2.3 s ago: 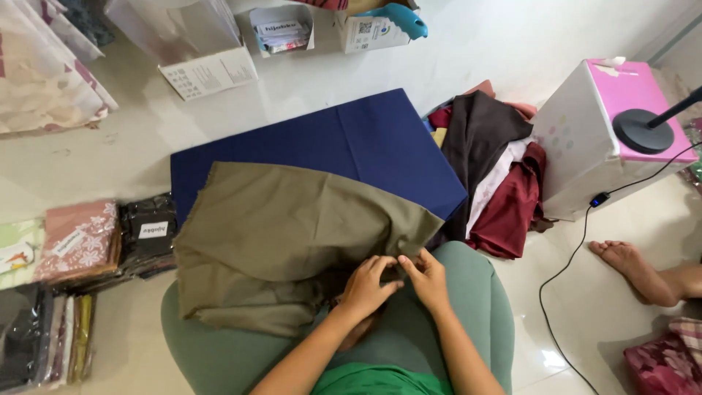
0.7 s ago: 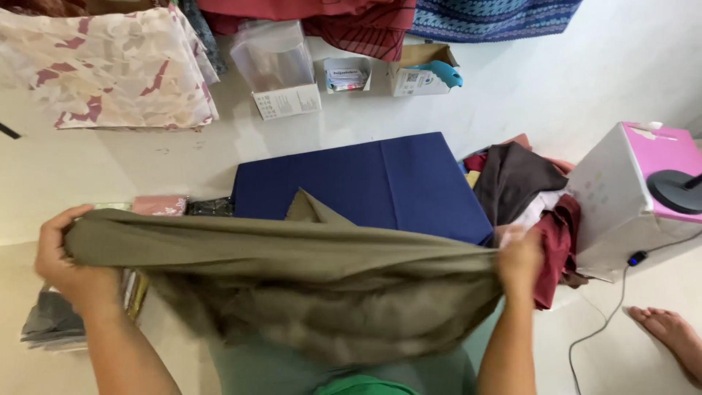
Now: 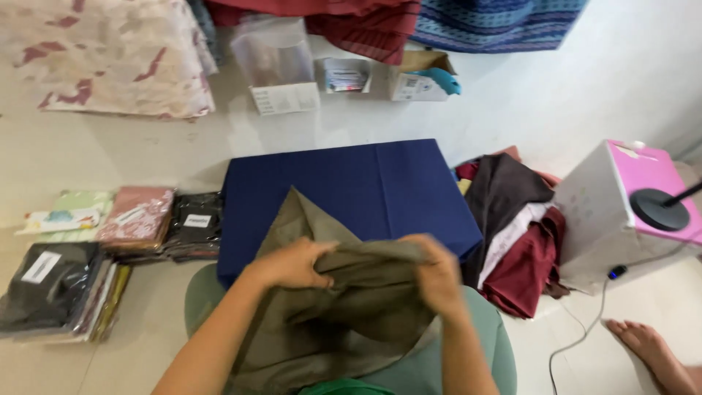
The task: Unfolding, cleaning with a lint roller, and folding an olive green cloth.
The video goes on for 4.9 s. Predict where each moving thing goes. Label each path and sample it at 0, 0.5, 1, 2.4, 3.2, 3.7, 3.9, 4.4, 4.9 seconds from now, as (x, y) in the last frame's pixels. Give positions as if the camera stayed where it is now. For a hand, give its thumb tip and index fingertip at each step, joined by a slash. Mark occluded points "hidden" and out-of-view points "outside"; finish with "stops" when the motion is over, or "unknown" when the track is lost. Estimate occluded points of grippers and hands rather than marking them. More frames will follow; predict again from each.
olive green cloth: (335, 302) (340, 298) (333, 293) (329, 229) (331, 241) (344, 249) (349, 246) (343, 246) (338, 240)
left hand: (329, 284)/(340, 260) (317, 336)/(327, 330) (165, 243)/(192, 246) (228, 189)/(226, 198) (215, 270)/(209, 275) (224, 275)/(219, 277) (235, 293)/(225, 284) (232, 291)/(219, 276) (276, 226)/(268, 208)
right hand: (416, 271)/(397, 244) (504, 233)/(488, 220) (529, 213)/(534, 207) (423, 167)/(427, 170) (429, 266)/(431, 272) (479, 247)/(477, 248) (475, 259)/(474, 261) (457, 260)/(473, 254) (390, 210)/(396, 195)

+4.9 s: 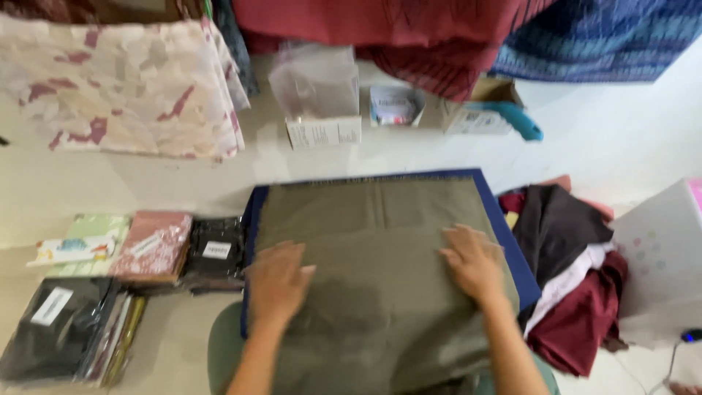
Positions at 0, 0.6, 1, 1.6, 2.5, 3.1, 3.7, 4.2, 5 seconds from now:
olive green cloth: (378, 285) (373, 257) (371, 264) stops
blue lint roller: (512, 116) (512, 116) (512, 116) (512, 116) (442, 296) (388, 193) (428, 214) (446, 253) (456, 184)
left hand: (310, 268)/(301, 246) (281, 216)/(267, 201) (287, 208)/(273, 195) (278, 226)/(267, 212) (287, 266)/(275, 246) (286, 267)/(274, 247) (288, 265)/(275, 246) (286, 267)/(274, 247) (323, 231)/(306, 216)
right hand: (439, 252)/(445, 233) (453, 205)/(463, 190) (450, 195)/(458, 181) (550, 160)/(534, 160) (464, 333)/(471, 299) (397, 221)/(405, 200) (438, 247)/(446, 225) (459, 293)/(466, 263) (462, 205)/(470, 194)

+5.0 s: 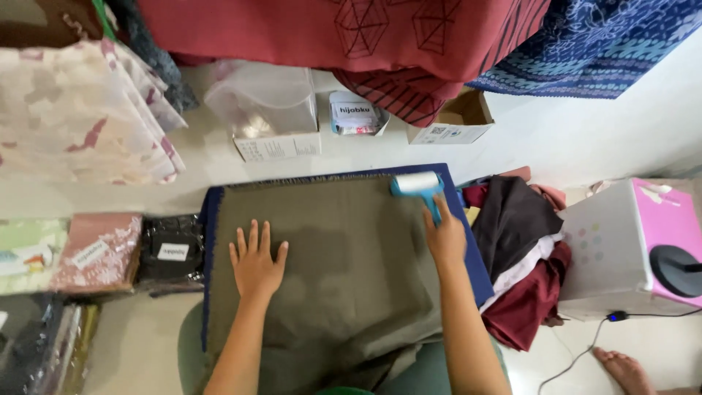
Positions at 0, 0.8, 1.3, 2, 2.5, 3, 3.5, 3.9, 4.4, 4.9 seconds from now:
blue lint roller: (421, 190) (438, 181) (479, 295) (314, 194) (424, 283) (223, 228) (392, 288) (271, 203) (415, 267) (256, 272)
left hand: (285, 244)/(266, 226) (285, 250)/(265, 232) (282, 249)/(260, 229) (259, 267)/(240, 248) (255, 267)/(239, 250) (219, 272)/(204, 254) (227, 274)/(212, 259) (207, 278)/(211, 261) (183, 289)/(211, 264) (157, 302)/(193, 260)
right hand: (427, 212)/(435, 199) (442, 199)/(451, 189) (486, 332)/(499, 311) (327, 217)/(331, 199) (456, 302)/(447, 279) (254, 237)/(246, 222) (417, 306)/(416, 286) (293, 219)/(291, 201) (451, 279)/(439, 256) (298, 267)/(280, 257)

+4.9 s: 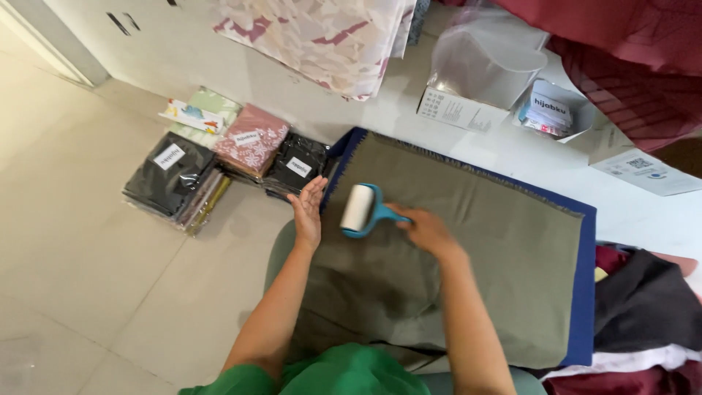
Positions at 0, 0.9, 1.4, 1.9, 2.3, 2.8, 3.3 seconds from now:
blue lint roller: (369, 212) (520, 266) (488, 235) (536, 246) (542, 239) (574, 284) (583, 270)
left hand: (287, 194)/(323, 176) (383, 229)/(369, 197) (380, 226)/(369, 194) (379, 228)/(369, 196) stops
right hand: (405, 228)/(393, 210) (542, 303)/(542, 277) (487, 272)/(507, 250) (527, 280)/(553, 262) (534, 273)/(558, 256) (562, 320)/(592, 305) (571, 306)/(600, 290)

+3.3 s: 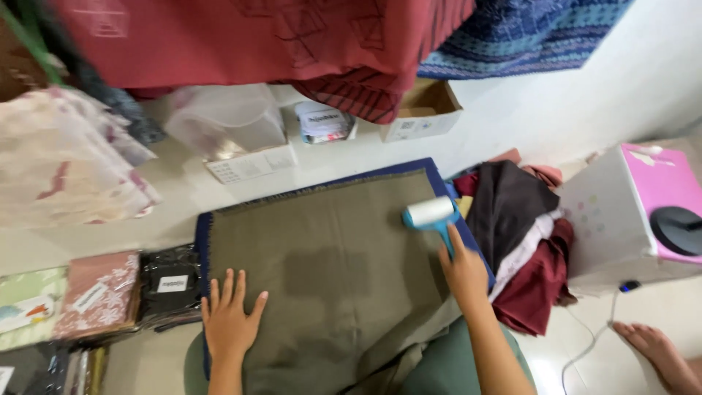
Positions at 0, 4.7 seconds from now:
blue lint roller: (434, 218) (439, 117)
left hand: (265, 298)/(240, 274) (203, 387)/(209, 366)
right hand: (444, 250)/(452, 226) (510, 292)/(503, 288)

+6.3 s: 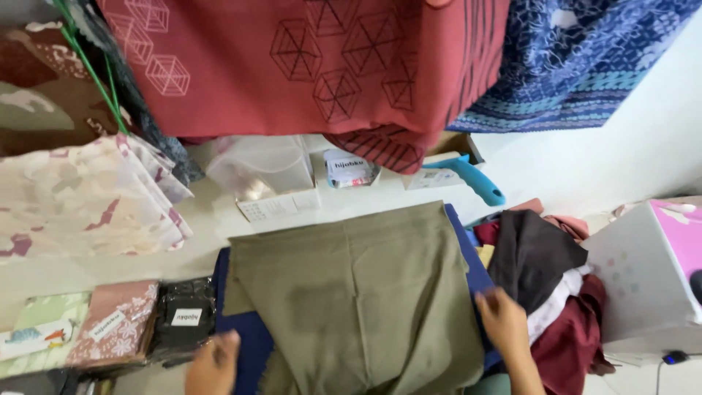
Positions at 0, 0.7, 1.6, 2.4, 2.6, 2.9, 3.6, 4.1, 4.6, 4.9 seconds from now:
olive green cloth: (356, 298) (348, 314) (360, 318) (369, 298) stops
blue lint roller: (469, 176) (469, 176) (469, 176) (444, 155) (445, 151) (460, 149) (307, 329) (235, 282) (322, 311) (269, 235)
left hand: (234, 340)/(228, 353) outside outside (239, 296)/(223, 294) (248, 291)/(234, 288) (239, 290)/(233, 290) (230, 293)/(222, 278) (216, 334)/(208, 311) (252, 331)/(232, 311) (249, 331)/(229, 312)
right hand: (479, 300)/(487, 300) (472, 323)/(482, 329) (504, 343)/(510, 332) (448, 167)/(463, 146) (462, 157)/(465, 141) (484, 178)/(489, 157) (335, 349)/(323, 329) (258, 301)/(248, 293) (339, 343)/(330, 319) (273, 259)/(278, 237)

